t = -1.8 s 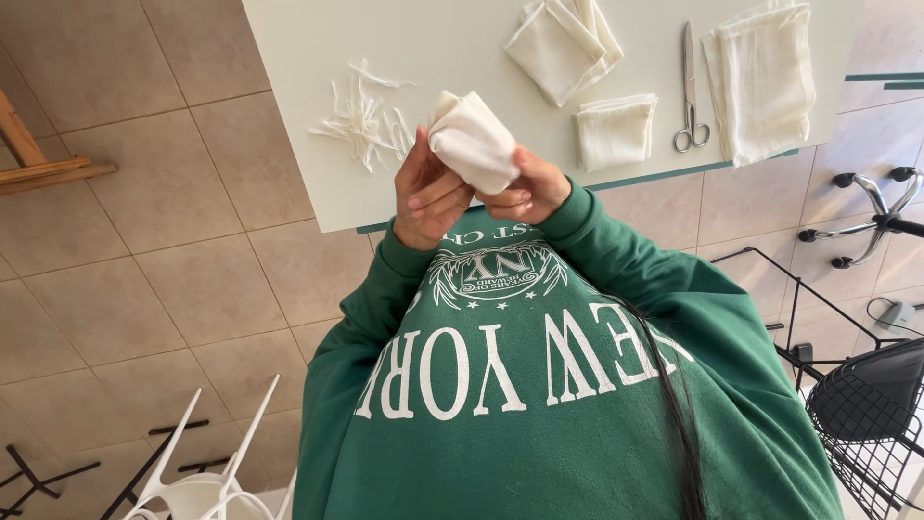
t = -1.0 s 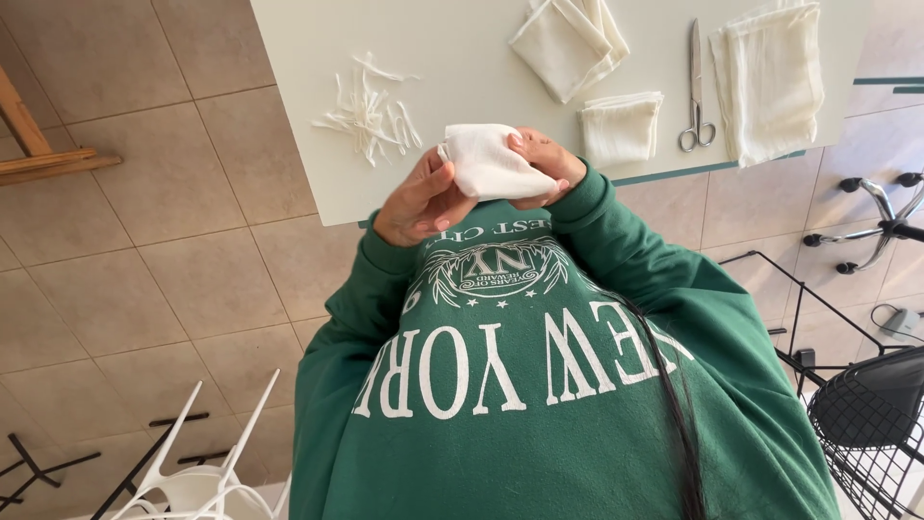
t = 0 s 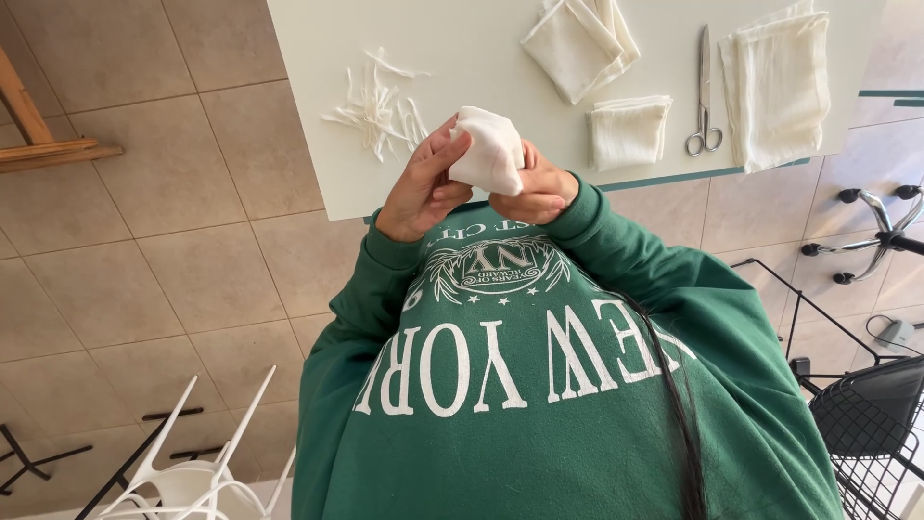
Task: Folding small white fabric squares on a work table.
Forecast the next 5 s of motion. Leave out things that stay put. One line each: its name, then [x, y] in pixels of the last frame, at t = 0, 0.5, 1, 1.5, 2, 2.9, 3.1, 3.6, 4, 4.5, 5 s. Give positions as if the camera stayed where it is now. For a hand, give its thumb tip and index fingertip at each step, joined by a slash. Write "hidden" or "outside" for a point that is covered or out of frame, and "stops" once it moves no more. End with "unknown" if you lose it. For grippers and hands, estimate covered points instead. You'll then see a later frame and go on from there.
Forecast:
small white fabric square: [487, 149] [481, 127] [461, 144] [472, 152] [461, 152] [483, 155] [490, 147] [492, 146] [517, 146] [603, 150] [602, 113]
left hand: [460, 141]/[480, 119] [478, 150]/[462, 125] [425, 145]/[418, 145] [475, 160]/[470, 117] [422, 132]/[419, 122] [450, 149]/[444, 141] [464, 140]/[460, 141] [453, 126]/[454, 118] [495, 146]/[491, 140] [580, 185]/[584, 151] [579, 169]/[584, 133]
right hand: [517, 173]/[504, 182] [507, 144]/[492, 144] [494, 136]/[495, 129] [489, 134]/[494, 146] [481, 147]/[497, 139] [514, 118]/[540, 73] [517, 113]/[534, 83] [526, 104]/[532, 85] [551, 102]/[563, 94] [639, 132]/[651, 129] [568, 128]/[594, 90]

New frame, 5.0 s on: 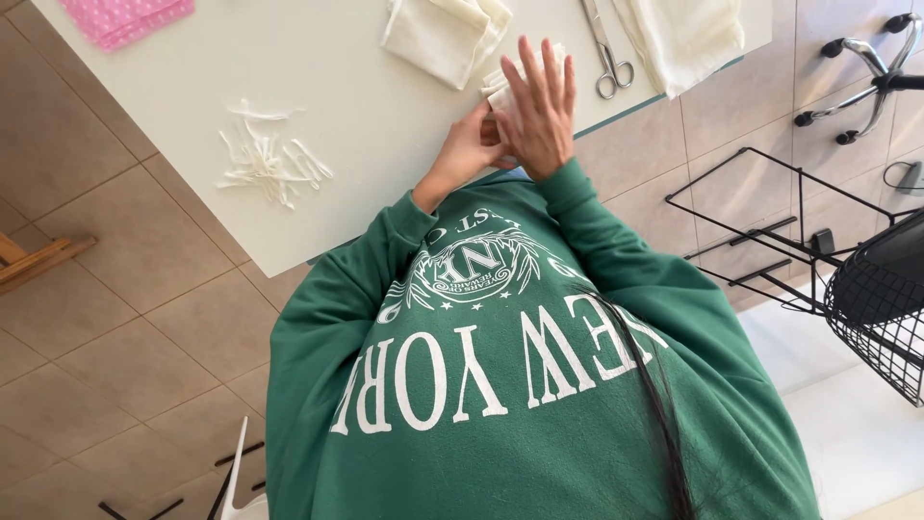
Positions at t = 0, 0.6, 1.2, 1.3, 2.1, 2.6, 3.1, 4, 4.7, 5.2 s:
small white fabric square: [517, 81] [574, 81] stops
small white fabric square: [435, 39] [450, 45] [452, 96] [446, 102] [447, 108] [423, 126] [426, 143] [418, 170] [426, 167] [458, 178]
left hand: [514, 145]/[511, 102] [435, 21]/outside [439, 126]/[435, 131] [450, 144]/[445, 136] [431, 140]/[416, 97] [409, 119]/[395, 149] [411, 116]/[395, 93] [366, 158]/[397, 167] [361, 153]/[413, 146] [418, 217]/[435, 209]
right hand: [490, 105]/[503, 55] [516, 104]/[543, 36] [453, 110]/[452, 110] [444, 118]/[444, 116] [432, 142]/[432, 129] [428, 147]/[436, 134] [428, 176]/[420, 179] [434, 158]/[426, 146] [452, 165]/[431, 178] [448, 137]/[458, 161]

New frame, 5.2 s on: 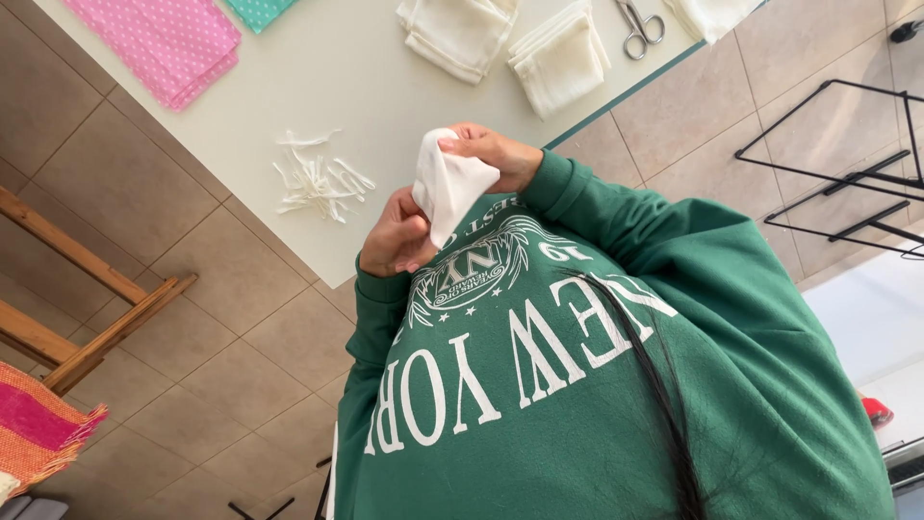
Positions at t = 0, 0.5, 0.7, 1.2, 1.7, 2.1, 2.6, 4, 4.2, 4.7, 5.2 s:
small white fabric square: [449, 181] [431, 186] [420, 182] [415, 184] [400, 159] [376, 156] [380, 190] [369, 197] [365, 169] [393, 155] [462, 79]
left hand: [421, 224]/[438, 214] [408, 220]/[440, 211] [379, 208]/[420, 181] [375, 188]/[406, 158] [390, 166]/[425, 158] [410, 157]/[387, 144] [395, 175]/[354, 159] [352, 166]/[371, 163] [368, 154]/[376, 150] [398, 140]/[395, 150] [522, 156]/[529, 99]
right hand: [442, 141]/[456, 162] [450, 139]/[451, 160] [473, 132]/[454, 160] [471, 142]/[440, 168] [476, 138]/[442, 140] [459, 139]/[432, 143] [433, 153]/[444, 147] [427, 159]/[439, 144] [435, 122]/[439, 70] [460, 75]/[465, 95] [551, 25]/[549, 43]

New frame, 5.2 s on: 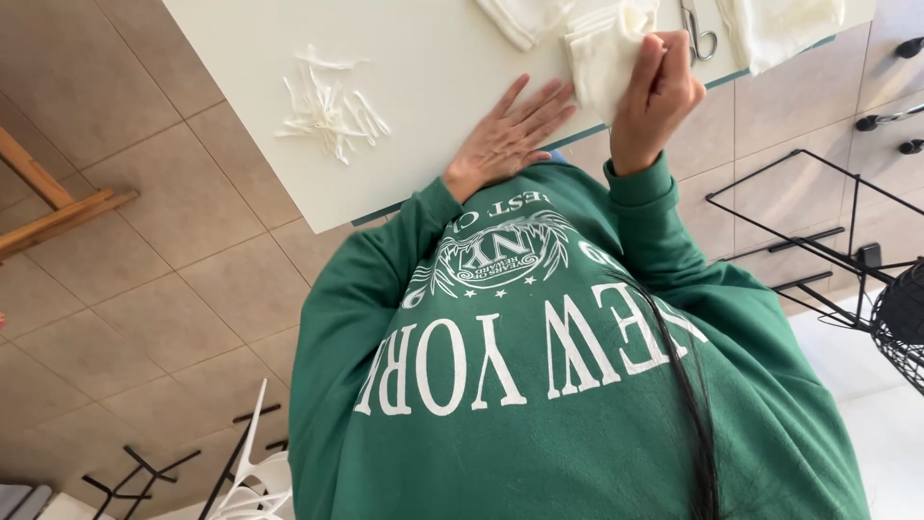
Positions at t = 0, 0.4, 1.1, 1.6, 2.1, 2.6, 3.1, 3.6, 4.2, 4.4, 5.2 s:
small white fabric square: [640, 62] [640, 62] [640, 62] [641, 43] [678, 55] [623, 118] [631, 135] [633, 134] [639, 135] [630, 134] [747, 103]
small white fabric square: [611, 65] [590, 72] [518, 89] [562, 114] stops
left hand: [559, 159]/[578, 104] [455, 53]/[411, 9] [551, 150]/[550, 88] [552, 151]/[561, 88] [569, 110]/[564, 59] [574, 80]/[575, 72] [562, 86]/[552, 99] [544, 82]/[537, 107] [528, 85]/[529, 112] [529, 90]/[531, 114] [603, 112]/[632, 58]
right hand: [652, 36]/[638, 54] [598, 61]/[606, 63] [565, 105]/[576, 55] [630, 80]/[602, 41] [696, 73]/[670, 43] [617, 83]/[610, 85] [619, 82]/[604, 94] [616, 82]/[613, 99] [643, 91]/[596, 96] [621, 90]/[592, 104] [742, 93]/[724, 104]

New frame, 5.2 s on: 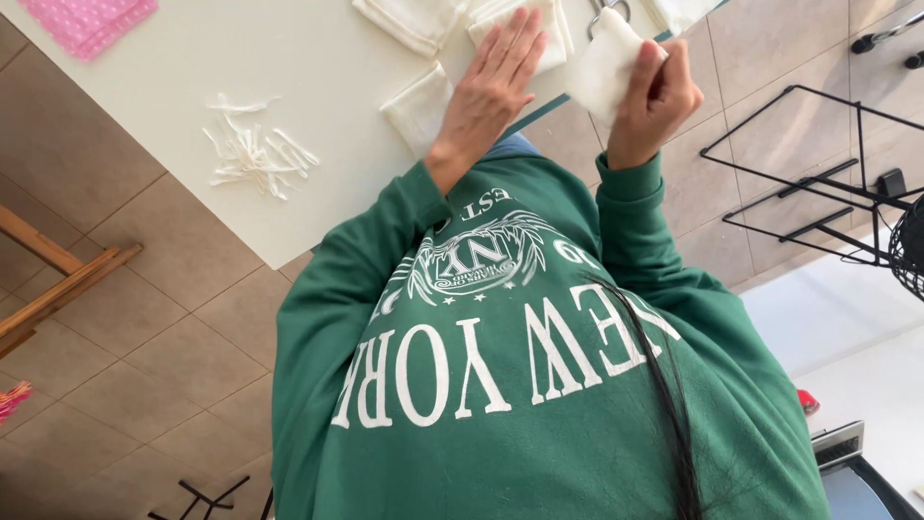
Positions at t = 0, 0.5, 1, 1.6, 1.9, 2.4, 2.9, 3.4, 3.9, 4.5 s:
small white fabric square: [419, 110] [419, 110] [419, 110] hidden hidden hidden hidden hidden [403, 118] [457, 43]
small white fabric square: [523, 36] [522, 38] [402, 51] [389, 107] [404, 135] [401, 124] [408, 115] [414, 118] [426, 105] [479, 57]
small white fabric square: hidden hidden [497, 48] [497, 48] [497, 48] [497, 48] [495, 49] [544, 44] [475, 50] [485, 102]
left hand: [534, 90]/[545, 30] [495, 51]/[504, 10] [398, 74]/[400, 49] [383, 150]/[374, 107] [388, 151]/[395, 165] [369, 145]/[359, 169] [447, 133]/[440, 77] [414, 117]/[381, 84] [437, 126]/[421, 101] [489, 60]/outside
right hand: [646, 49]/[637, 62] [659, 23]/[648, 41] outside [426, 120]/[425, 102] [424, 124]/[402, 100] [421, 105]/[387, 54] [469, 101]/[469, 45] [554, 57]/[536, 12] [470, 113]/[474, 40] [505, 56]/outside

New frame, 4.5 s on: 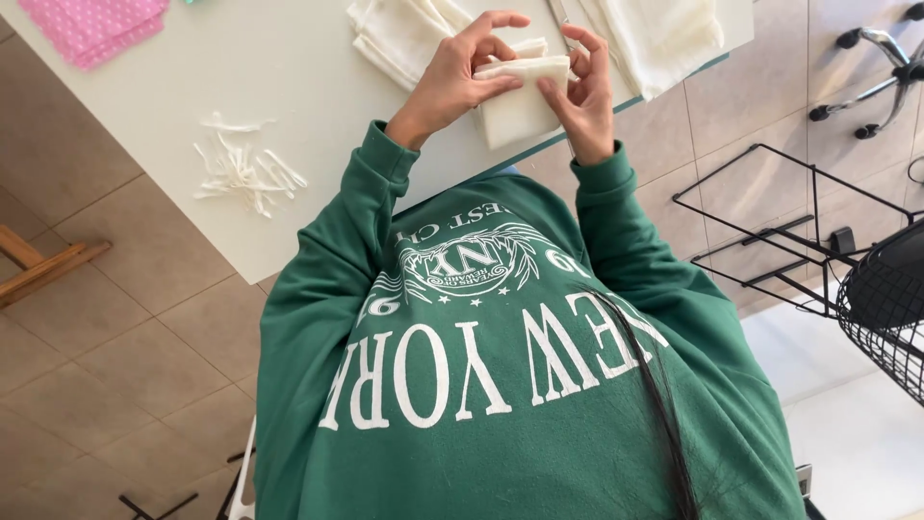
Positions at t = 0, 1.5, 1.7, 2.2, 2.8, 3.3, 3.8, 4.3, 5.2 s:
small white fabric square: [520, 82] [539, 113] stops
small white fabric square: [404, 36] [433, 40] [443, 87] [390, 136] [409, 164] [453, 190] [416, 195] [421, 187] [431, 185]
left hand: [524, 86]/[528, 19] [425, 45]/[426, 31] [439, 82]/[431, 73] [392, 117]/[356, 103] [419, 132]/[404, 119] [448, 233]/[452, 224] [368, 175]/[414, 175] [367, 176]/[417, 170] [399, 190]/[430, 177]
right hand: [538, 84]/[572, 26] [477, 94]/[496, 59] [428, 110]/[464, 48] [407, 165]/[398, 148] [408, 185]/[400, 148] [435, 145]/[428, 134] [460, 168]/[437, 195] [488, 152]/[432, 185] [465, 137]/[428, 184]

